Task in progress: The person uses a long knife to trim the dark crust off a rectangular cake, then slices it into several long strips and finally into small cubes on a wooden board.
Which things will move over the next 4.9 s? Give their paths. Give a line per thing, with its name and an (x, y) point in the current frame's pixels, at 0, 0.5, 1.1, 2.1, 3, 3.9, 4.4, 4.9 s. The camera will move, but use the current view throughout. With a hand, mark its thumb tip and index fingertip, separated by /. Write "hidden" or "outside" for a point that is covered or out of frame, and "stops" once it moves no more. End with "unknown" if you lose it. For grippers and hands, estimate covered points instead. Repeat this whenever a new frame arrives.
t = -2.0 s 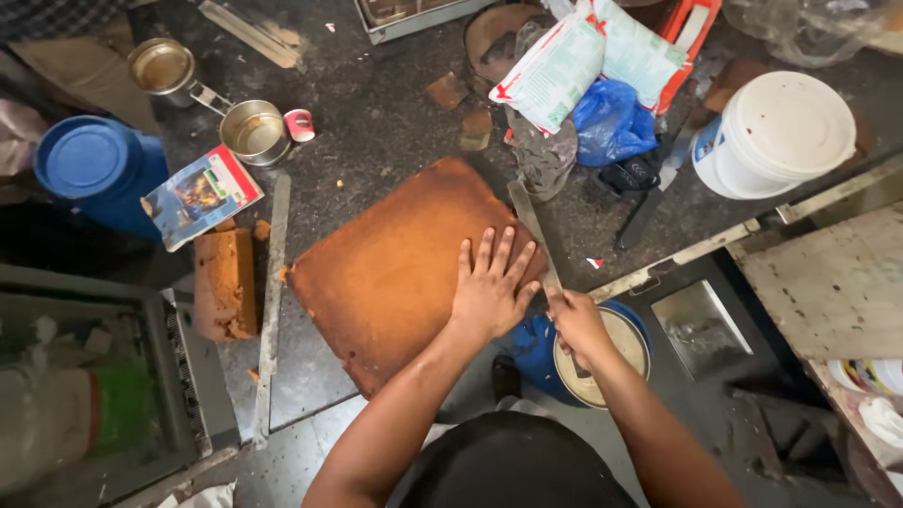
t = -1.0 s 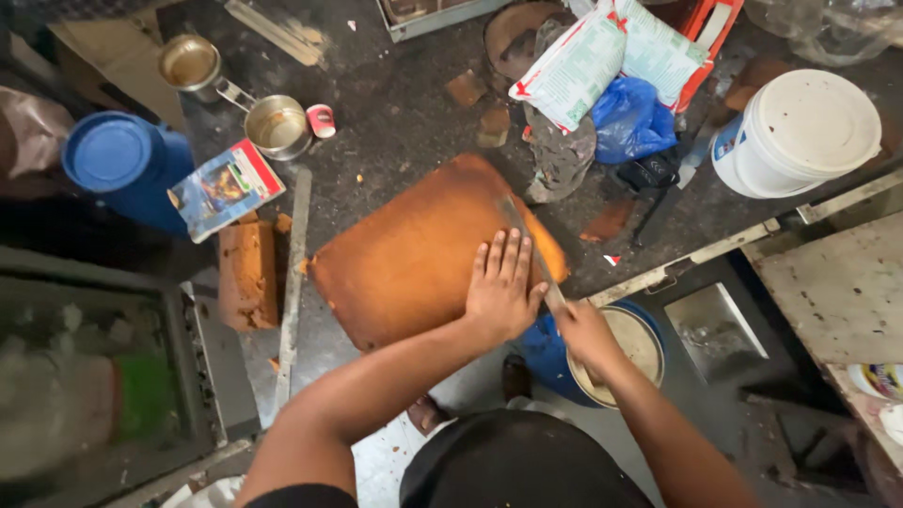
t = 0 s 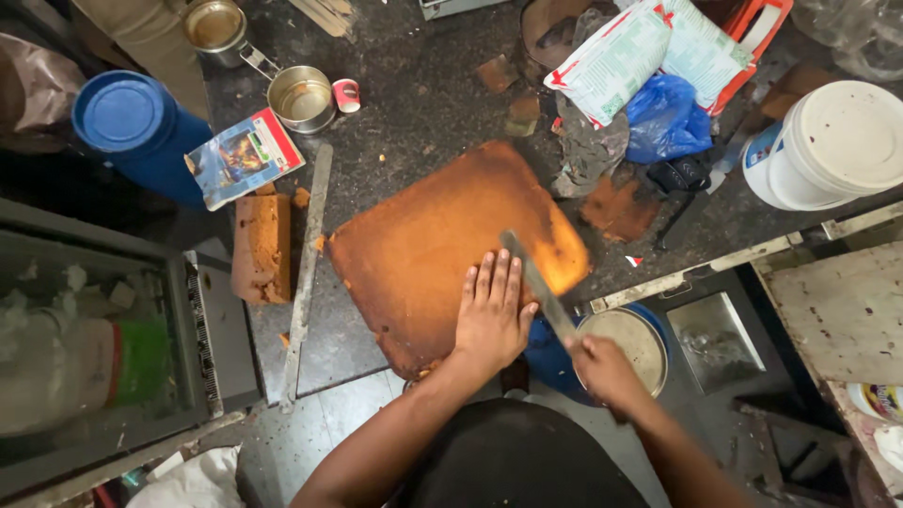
long knife with dark handle: (545, 299) (544, 286) (532, 314) (485, 323) (452, 334) (496, 345) (602, 236) (520, 182)
left hand: (534, 305)/(513, 258) (520, 314)/(493, 266) (505, 334)/(474, 286) (484, 345)/(456, 299) (458, 348)/(434, 303) (431, 332)/(415, 288) (397, 246)/(365, 212) (428, 322)/(376, 304)
right hand: (567, 334)/(576, 363) (563, 337)/(571, 363) (549, 353)/(562, 385) (504, 364)/(519, 390) (480, 383)/(492, 404) (503, 376)/(514, 402) (614, 286)/(621, 296) (563, 238)/(560, 241)

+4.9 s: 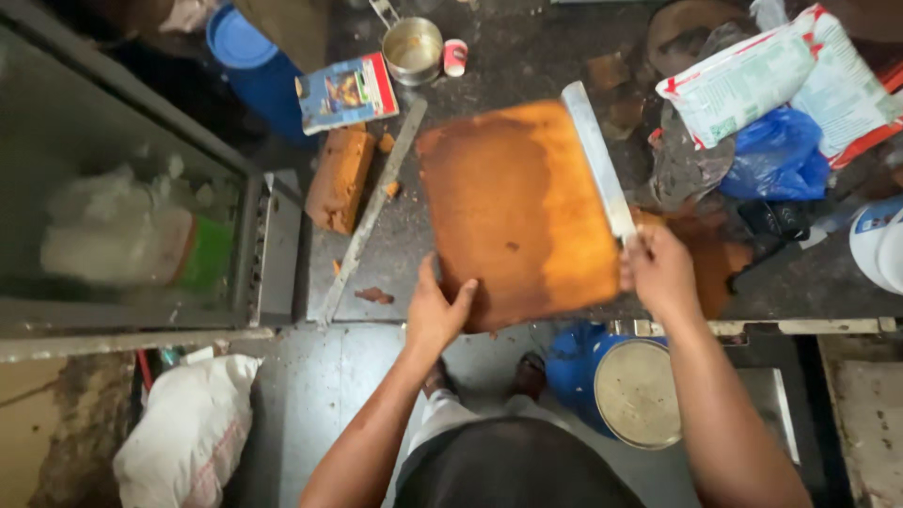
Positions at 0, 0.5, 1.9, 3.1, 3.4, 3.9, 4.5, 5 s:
long knife with dark handle: (602, 172) (582, 300) (570, 261) (538, 305) (518, 296) (496, 319) (510, 316) (486, 295)
left hand: (473, 281)/(428, 251) (559, 296)/(539, 245) (553, 303)/(538, 246) (553, 303)/(536, 246) (520, 298)/(500, 249) (527, 296)/(507, 245) (498, 307)/(472, 261) (502, 310)/(477, 262)
right hand: (630, 239)/(626, 243) (605, 361)/(611, 332) (582, 327)/(591, 298) (564, 369)/(568, 340) (538, 355)/(543, 331) (525, 367)/(525, 340) (536, 376)/(539, 345) (513, 360)/(515, 333)

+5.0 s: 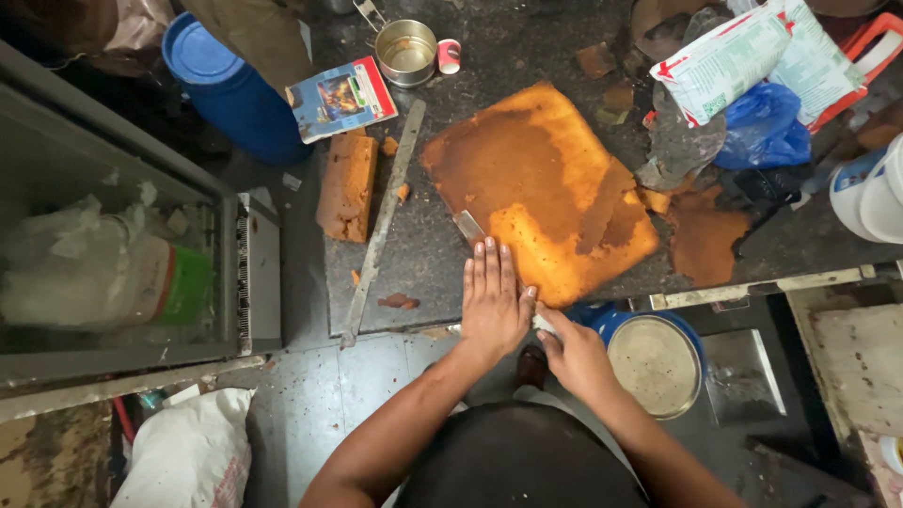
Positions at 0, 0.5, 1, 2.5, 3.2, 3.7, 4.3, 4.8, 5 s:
large rectangular cake: (538, 195) (538, 195) (542, 212) (534, 203) stops
long knife with dark handle: (511, 279) (541, 264) (615, 193) (575, 223) (568, 240) (549, 263) (534, 283) (520, 264) (515, 275)
left hand: (531, 290)/(501, 248) (488, 202)/(449, 163) (464, 190)/(422, 153) (555, 240)/(537, 197) (542, 251)/(521, 205) (539, 249)/(520, 205) (537, 245)/(511, 202) (513, 267)/(486, 225) (515, 267)/(489, 226)
right hand: (546, 338)/(544, 312) (583, 324)/(580, 293) (626, 257)/(626, 254) (599, 280)/(601, 261) (591, 296)/(592, 273) (569, 301)/(563, 278) (554, 314)/(547, 294) (555, 324)/(547, 298) (532, 305)/(527, 287)

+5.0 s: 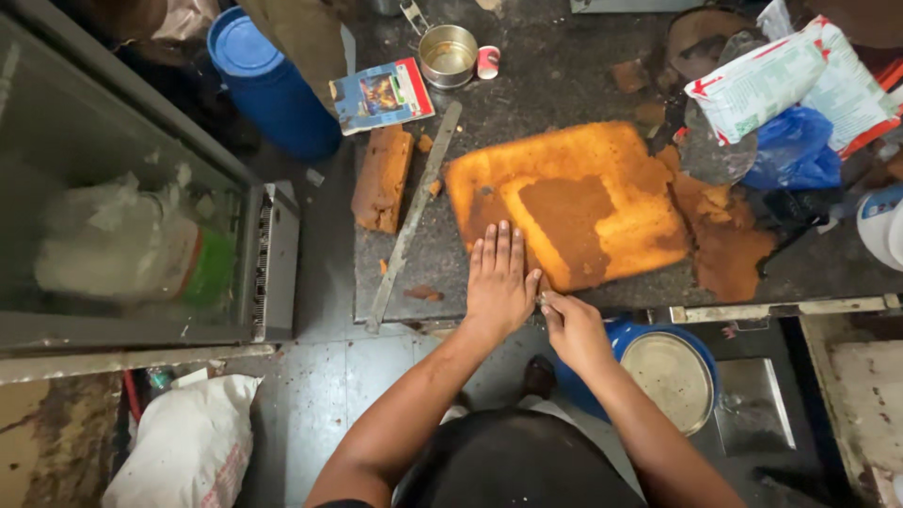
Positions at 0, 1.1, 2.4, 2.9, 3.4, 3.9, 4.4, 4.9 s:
large rectangular cake: (564, 209) (564, 209) (544, 217) (547, 231) stops
long knife with dark handle: (536, 282) (492, 296) (703, 181) (706, 195) (706, 195) (687, 185) (746, 185) (736, 208)
left hand: (538, 274)/(515, 232) (541, 277)/(518, 234) (468, 220)/(424, 199) (467, 210)/(447, 201) (438, 278)/(428, 227) (551, 262)/(501, 233) (671, 206)/(646, 162) (589, 256)/(574, 214)
right hand: (551, 313)/(547, 295) (529, 349)/(524, 334) (724, 231)/(739, 198) (588, 152)/(611, 145) (678, 256)/(667, 228) (716, 244)/(730, 226) (728, 257)/(724, 255) (708, 294)/(707, 278)

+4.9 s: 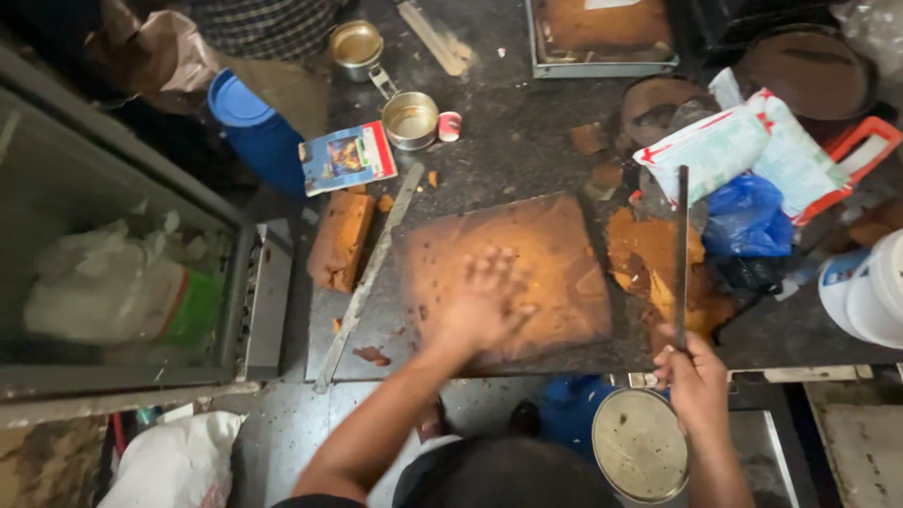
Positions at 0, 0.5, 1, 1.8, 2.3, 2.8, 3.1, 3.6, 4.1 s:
long knife with dark handle: (681, 265) (591, 252) (589, 259) (590, 271) (605, 322) (602, 280) (614, 301) (605, 327) (606, 282)
left hand: (538, 315)/(525, 272) (561, 272)/(544, 232) (573, 246)/(560, 208) (583, 275)/(571, 235) (596, 298)/(586, 256) (589, 298)/(578, 259) (594, 295)/(584, 254) (598, 311)/(586, 267) (597, 307)/(584, 265)
right hand: (663, 349)/(663, 332) (604, 309)/(613, 308) (604, 321)/(609, 311) (614, 339)/(617, 332) (623, 391)/(626, 381) (619, 332)/(623, 325) (635, 370)/(636, 357) (631, 417)/(636, 399) (620, 345)/(626, 347)

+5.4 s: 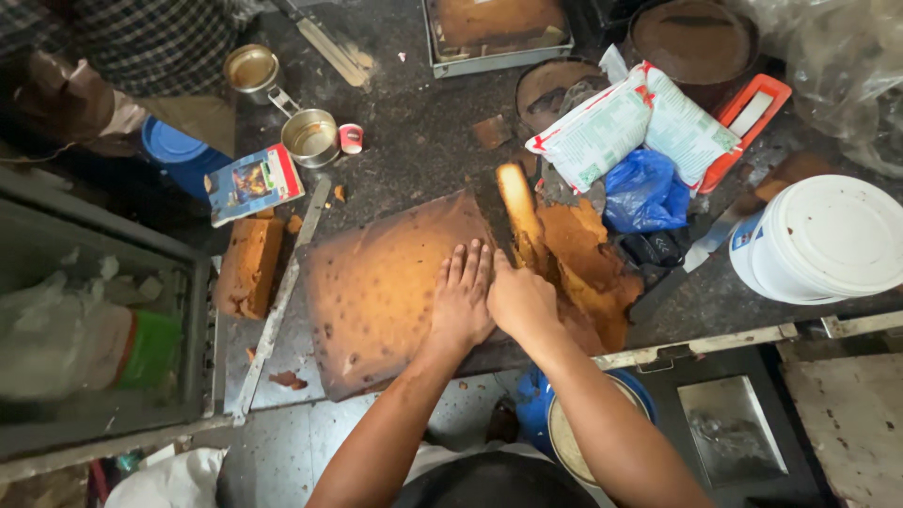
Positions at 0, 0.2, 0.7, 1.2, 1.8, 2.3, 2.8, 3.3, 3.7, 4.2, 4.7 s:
long knife with dark handle: (488, 233) (487, 238) (504, 249) (511, 281) (510, 288) (516, 300) (509, 293) (516, 292) (530, 287) (507, 207) (480, 227)
left hand: (494, 292)/(483, 248) (493, 282)/(477, 243) (499, 279)/(488, 241) (501, 287)/(489, 248) (503, 296)/(487, 255) (504, 296)/(489, 254) (503, 300)/(486, 257) (508, 299)/(491, 258) (514, 293)/(493, 246) (472, 428)/(490, 373) (350, 342)/(313, 324)
right hand: (500, 277)/(501, 250) (504, 297)/(501, 270) (528, 326)/(522, 299) (539, 359)/(535, 327) (540, 368)/(536, 324) (542, 379)/(539, 337) (544, 382)/(538, 335) (545, 370)/(541, 334) (562, 360)/(559, 327) (528, 260)/(528, 247) (500, 272)/(506, 268)

